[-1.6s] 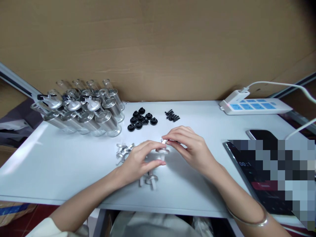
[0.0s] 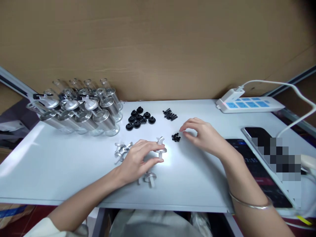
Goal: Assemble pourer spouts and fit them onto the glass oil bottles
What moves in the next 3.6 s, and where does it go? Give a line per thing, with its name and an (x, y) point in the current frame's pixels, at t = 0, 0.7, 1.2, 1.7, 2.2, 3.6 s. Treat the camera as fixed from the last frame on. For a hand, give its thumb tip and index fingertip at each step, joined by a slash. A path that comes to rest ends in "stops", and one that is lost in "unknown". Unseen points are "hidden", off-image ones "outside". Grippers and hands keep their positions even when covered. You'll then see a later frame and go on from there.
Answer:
small black spout cap: hidden hidden hidden hidden (177, 138) (169, 138)
right hand: (184, 131)/(180, 134) (179, 138)/(175, 137) (180, 138)/(176, 139) (180, 138)/(176, 140) (179, 140)/(176, 139) (170, 140)/(171, 138)

